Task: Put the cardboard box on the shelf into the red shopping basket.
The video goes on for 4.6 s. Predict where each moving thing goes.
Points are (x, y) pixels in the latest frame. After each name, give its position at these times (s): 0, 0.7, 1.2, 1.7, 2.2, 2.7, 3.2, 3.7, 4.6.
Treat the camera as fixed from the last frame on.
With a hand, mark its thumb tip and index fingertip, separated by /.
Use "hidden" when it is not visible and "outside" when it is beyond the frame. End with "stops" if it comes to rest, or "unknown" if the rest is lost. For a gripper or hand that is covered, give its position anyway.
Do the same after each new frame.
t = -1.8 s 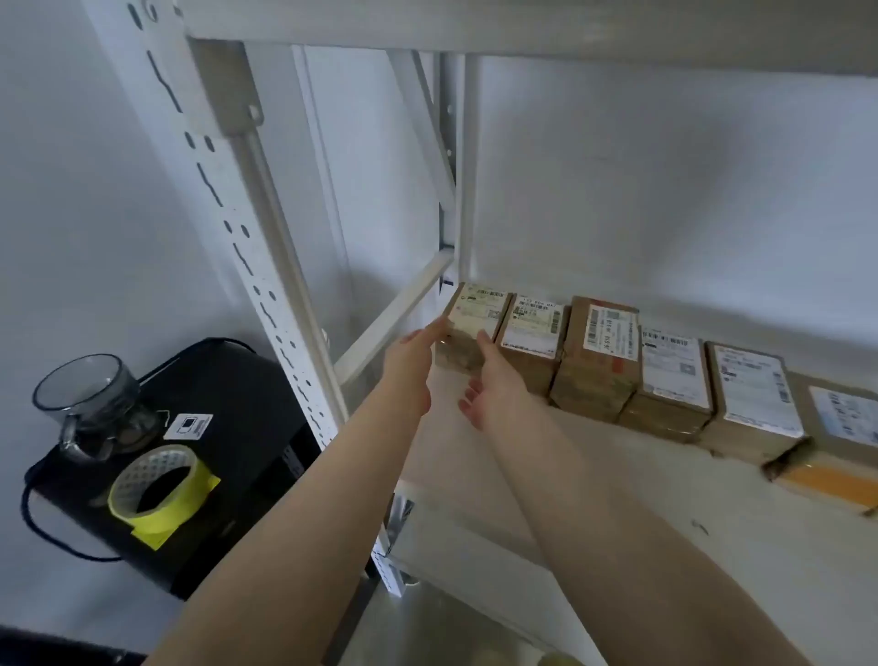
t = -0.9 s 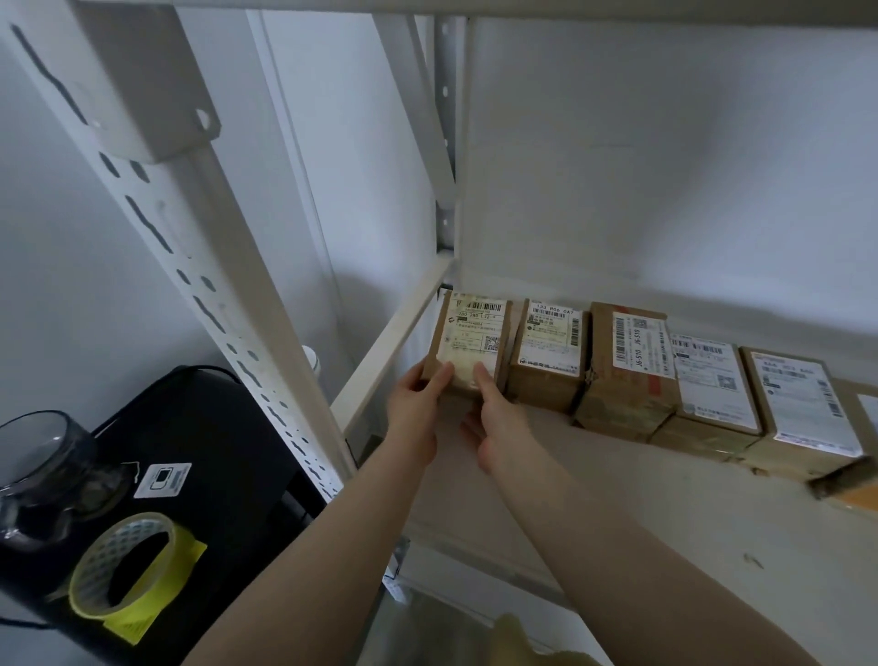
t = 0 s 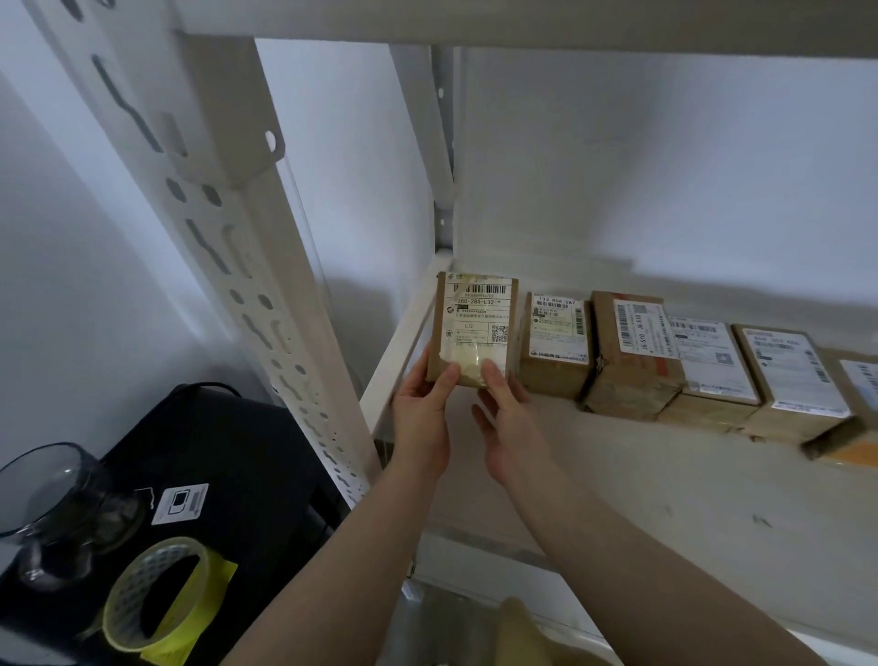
cardboard box with pale yellowish label: (475, 328) (469, 328) (478, 329) (482, 334) (490, 337) stops
left hand: (459, 372)/(444, 344) (462, 361)/(444, 345) (468, 348)/(460, 344) (470, 345)/(431, 353) (549, 334)/(539, 376) (554, 356)/(524, 386) (533, 403)/(518, 399) (532, 387)/(513, 392) (536, 378)/(515, 385)
right hand: (479, 364)/(480, 358) (473, 346)/(468, 369) (479, 345)/(479, 369) (499, 344)/(497, 378) (560, 335)/(542, 374) (552, 371)/(548, 392) (562, 400)/(573, 400) (564, 400)/(575, 401) (568, 391)/(584, 393)

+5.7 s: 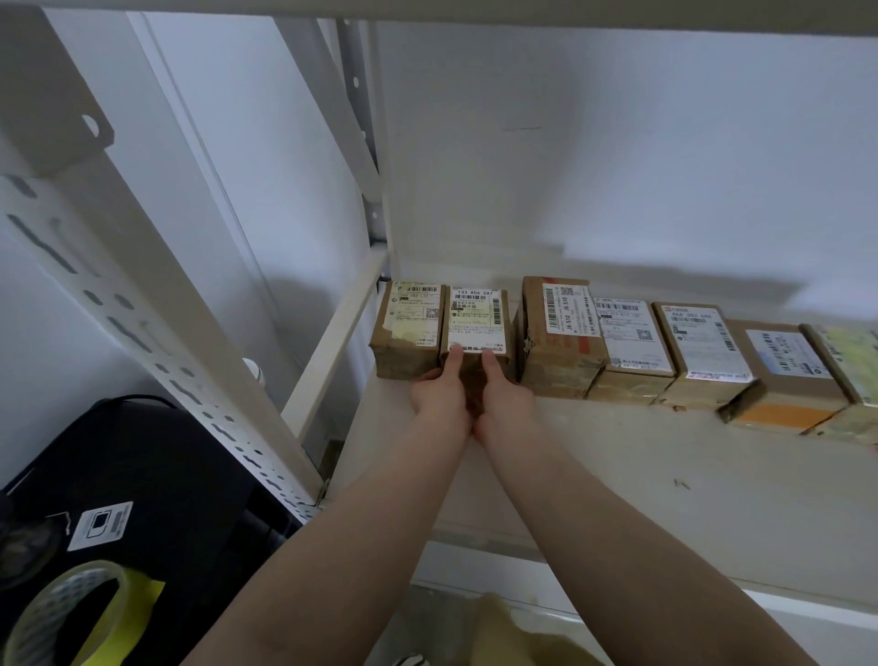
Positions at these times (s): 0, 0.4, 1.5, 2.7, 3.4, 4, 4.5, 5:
cardboard box with red stripe, J6-S10 label: (561, 334) (561, 334) (567, 338) (592, 352) (636, 443) outside outside hidden
left hand: (466, 348)/(458, 365) (512, 346)/(504, 381) (558, 371)/(531, 372) (537, 357)/(533, 348) (568, 430)/(562, 408) outside outside unknown
right hand: (477, 351)/(483, 370) (527, 346)/(527, 379) (574, 381)/(592, 393) (645, 337)/(618, 309) (727, 469)/(690, 408) outside unknown

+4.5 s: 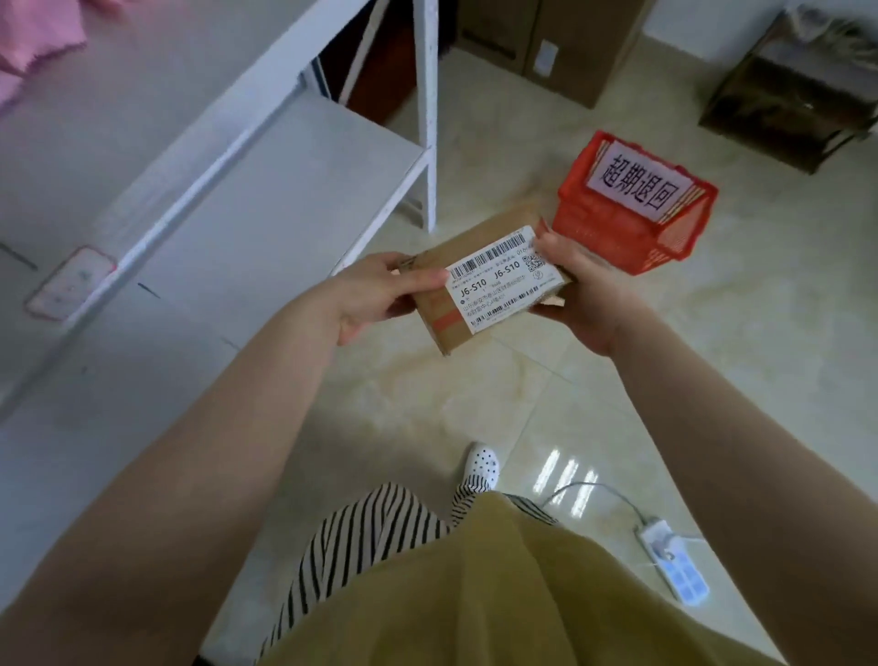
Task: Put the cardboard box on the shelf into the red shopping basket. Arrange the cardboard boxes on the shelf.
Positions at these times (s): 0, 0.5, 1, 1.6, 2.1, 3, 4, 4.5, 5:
cardboard box with red stripe, J6-S10 label: (491, 279) (628, 115) outside outside (646, 144) (593, 192) hidden hidden hidden
left hand: (458, 278)/(445, 273) (613, 119)/(598, 137) outside/(715, 15) outside/(757, 4) (645, 140)/(630, 153) (584, 193)/(577, 199) (588, 75)/(584, 74) (433, 88)/(426, 77) (25, 299)/(0, 290)
right hand: (533, 245)/(524, 235) (627, 141)/(619, 155) (734, 26)/(722, 36) outside/(760, 18) (646, 150)/(641, 165) (589, 201)/(593, 202) (626, 61)/(619, 62) (464, 29)/(456, 37) (73, 183)/(83, 202)

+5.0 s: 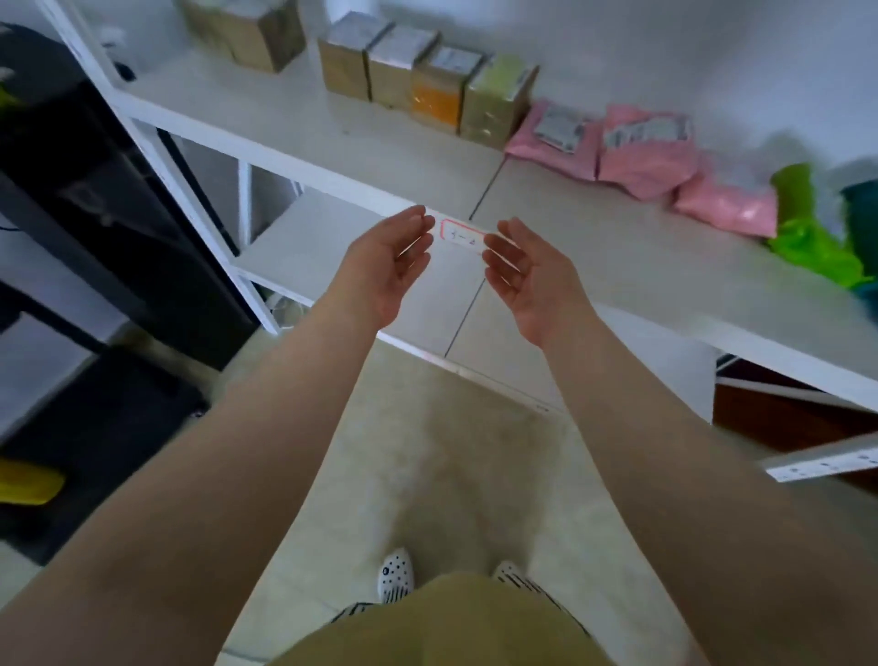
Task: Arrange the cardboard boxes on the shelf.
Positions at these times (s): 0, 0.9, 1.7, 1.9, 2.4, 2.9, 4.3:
cardboard box with white QR-code label: (351, 54) (351, 54) (350, 40) (343, 34) outside outside (274, 6)
left hand: (423, 222)/(428, 210) (296, 55)/(296, 69) (325, 22)/(327, 49) (317, 30)/(324, 42) (265, 9)/outside outside outside
right hand: (502, 224)/(494, 230) (338, 58)/(347, 80) (328, 29)/(343, 69) (324, 31)/(329, 59) (293, 20)/(301, 26) outside/(297, 17) (284, 14)/(303, 20)

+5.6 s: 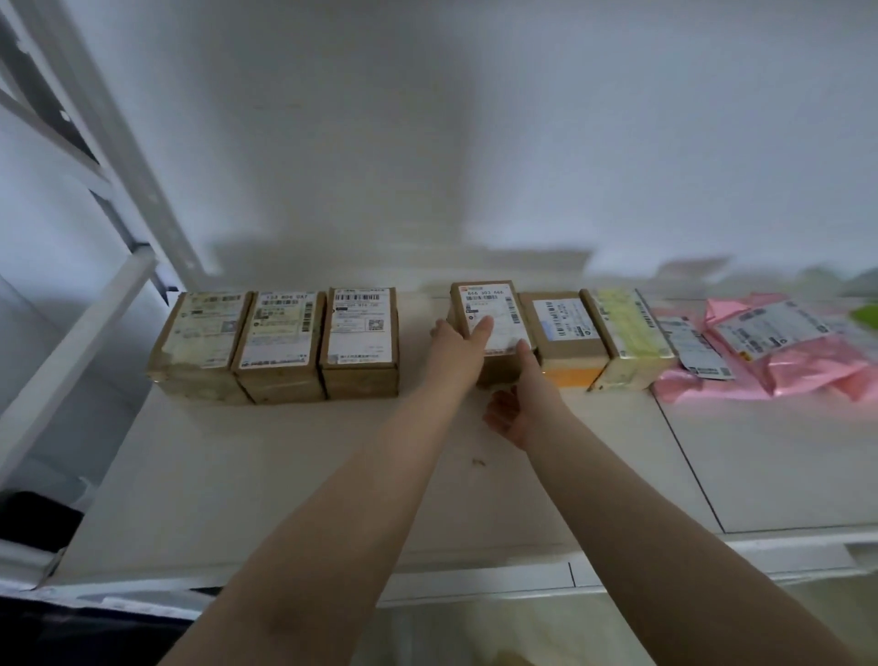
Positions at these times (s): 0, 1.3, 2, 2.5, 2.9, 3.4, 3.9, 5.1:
cardboard box with red-logo white label: (491, 328) (472, 332) (479, 327) (455, 334) (430, 334) (432, 337) (453, 337) (453, 337)
left hand: (491, 317)/(458, 322) (464, 379)/(433, 326) (473, 368)/(452, 324) (411, 322)/(364, 295) (401, 332)/(366, 308) (408, 338)/(367, 310) (413, 333)/(370, 302) (571, 346)/(547, 331)
right hand: (515, 341)/(506, 373) (490, 380)/(481, 351) (502, 369)/(493, 346) (476, 338)/(482, 343) (451, 329)/(453, 341) (454, 331)/(452, 346) (477, 342)/(469, 358) (585, 351)/(567, 373)

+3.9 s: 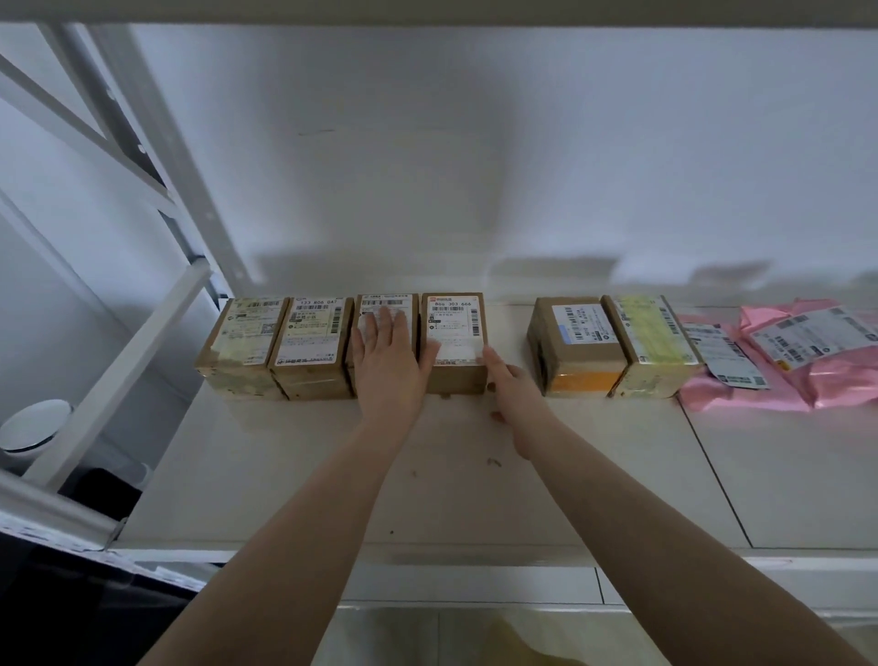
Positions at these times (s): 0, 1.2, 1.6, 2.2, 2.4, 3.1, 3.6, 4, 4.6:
cardboard box with orange tape: (578, 345) (582, 336) (574, 329) (576, 342) (582, 338) (608, 332) (580, 323) (535, 339) (524, 337)
left hand: (431, 336)/(392, 307) (588, 351)/(564, 336) (576, 346)/(542, 317) (554, 356)/(558, 310) (549, 340)/(550, 297) (563, 319)/(570, 278) (548, 319)/(533, 326) (502, 326)/(457, 302) (506, 334)/(460, 302)
right hand: (492, 345)/(487, 362) (601, 355)/(585, 378) (596, 356)/(584, 386) (588, 348)/(571, 356) (596, 367)/(577, 353) (615, 372)/(600, 337) (586, 338)/(595, 332) (558, 329)/(548, 335) (547, 331)/(531, 331)

